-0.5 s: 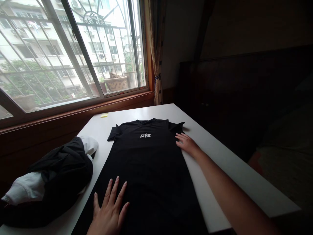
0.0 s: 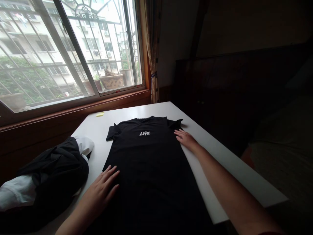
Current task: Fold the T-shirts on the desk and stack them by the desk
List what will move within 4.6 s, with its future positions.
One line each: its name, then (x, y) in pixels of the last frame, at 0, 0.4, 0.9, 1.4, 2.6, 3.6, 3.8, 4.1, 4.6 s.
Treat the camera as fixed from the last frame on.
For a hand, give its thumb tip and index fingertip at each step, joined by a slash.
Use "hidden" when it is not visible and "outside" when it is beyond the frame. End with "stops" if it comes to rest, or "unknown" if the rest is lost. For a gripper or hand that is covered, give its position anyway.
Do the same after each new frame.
black T-shirt with white lettering: (147, 157) (149, 155) (150, 153) (153, 154) (154, 185) (154, 192) (154, 192) (154, 192) (152, 186)
left hand: (116, 186)/(121, 172) (120, 179)/(124, 166) (121, 182)/(126, 176) (117, 185)/(123, 174) unknown
right hand: (177, 137)/(173, 133) (176, 133)/(171, 130) (174, 129)/(168, 125) (171, 141)/(170, 135) (186, 172)/(181, 159) (171, 170)/(166, 157) (182, 141)/(178, 138) (180, 132)/(185, 127) (189, 131)/(188, 126)

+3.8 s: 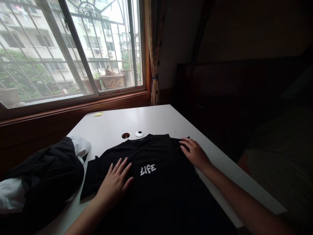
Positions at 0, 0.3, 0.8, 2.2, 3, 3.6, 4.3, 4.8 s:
black T-shirt with white lettering: (152, 199) (152, 198) (149, 192) (142, 188) (150, 185) (155, 183) (157, 183) (157, 181)
left hand: (132, 178)/(133, 163) (133, 153)/(129, 146) (132, 149)/(129, 141) (128, 147)/(128, 142) (136, 145)/(132, 139) unknown
right hand: (182, 147)/(178, 143) (180, 137)/(185, 131) (189, 136)/(188, 131) (180, 142)/(175, 136) (154, 139)/(156, 133) (158, 139)/(161, 132) stops

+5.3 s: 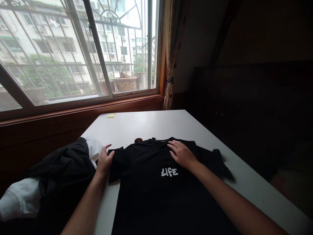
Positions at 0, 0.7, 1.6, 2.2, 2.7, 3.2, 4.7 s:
black T-shirt with white lettering: (172, 198) (173, 197) (173, 197) (171, 198) (171, 196) (171, 198) (153, 205)
right hand: (170, 152)/(166, 146) (144, 155)/(139, 153) (150, 154)/(147, 146) (139, 158)/(134, 152) (134, 152)/(132, 146) (140, 145)/(135, 142) (181, 159)/(178, 152)

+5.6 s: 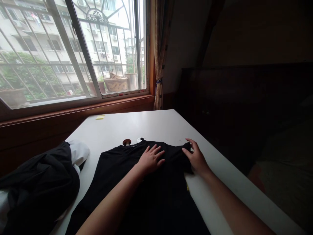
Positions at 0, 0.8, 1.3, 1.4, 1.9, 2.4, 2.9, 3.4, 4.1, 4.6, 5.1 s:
left hand: (165, 161)/(165, 151) (164, 158)/(162, 147) (153, 147)/(154, 142) (155, 149)/(154, 141) (151, 151)/(155, 142) (160, 156)/(165, 150) (157, 154)/(162, 148) (157, 154)/(159, 150) (162, 158)/(161, 148) (163, 160)/(168, 152) (165, 161)/(164, 150)
right hand: (184, 148)/(186, 139) (175, 157)/(171, 147) (176, 158)/(172, 158) (176, 161)/(174, 162) (178, 177)/(180, 177) (178, 183)/(175, 179) (177, 184)/(177, 184) (177, 176)/(178, 176) (180, 178)/(181, 176) (181, 177)/(183, 176) (176, 175)/(182, 175)

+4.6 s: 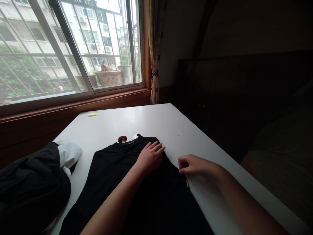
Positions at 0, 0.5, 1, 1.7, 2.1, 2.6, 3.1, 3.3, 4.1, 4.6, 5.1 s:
left hand: (161, 157)/(166, 148) (163, 157)/(161, 146) (166, 163)/(163, 150) (166, 164)/(167, 154) (156, 151)/(156, 142) (166, 159)/(165, 147) (160, 153)/(158, 143) (159, 152)/(156, 142) (161, 157)/(163, 148) (162, 159)/(167, 153) (157, 154)/(160, 148)
right hand: (181, 173)/(182, 171) (175, 171)/(181, 170) (177, 173)/(181, 171) (178, 174)/(181, 171) (178, 175)/(181, 172) (178, 175)/(180, 171) (177, 172)/(180, 170) (177, 172)/(180, 170) (178, 174)/(180, 170) (179, 176)/(181, 171) (178, 183)/(176, 181)

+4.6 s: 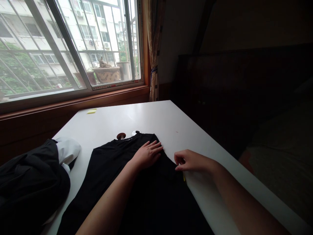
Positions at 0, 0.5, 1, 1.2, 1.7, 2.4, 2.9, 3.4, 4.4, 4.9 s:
left hand: (160, 155)/(165, 149) (155, 150)/(158, 144) (153, 150)/(157, 142) (150, 150)/(154, 139) (145, 157)/(150, 137) (146, 151)/(152, 142) (161, 155)/(160, 143) (164, 163)/(169, 151) (162, 153)/(162, 143) (163, 150)/(162, 140)
right hand: (176, 171)/(178, 167) (175, 178)/(173, 177) (175, 179)/(173, 179) (174, 179)/(173, 180) (173, 177)/(173, 175) (171, 172)/(171, 172) (176, 170)/(178, 167) (175, 166)/(179, 168) stops

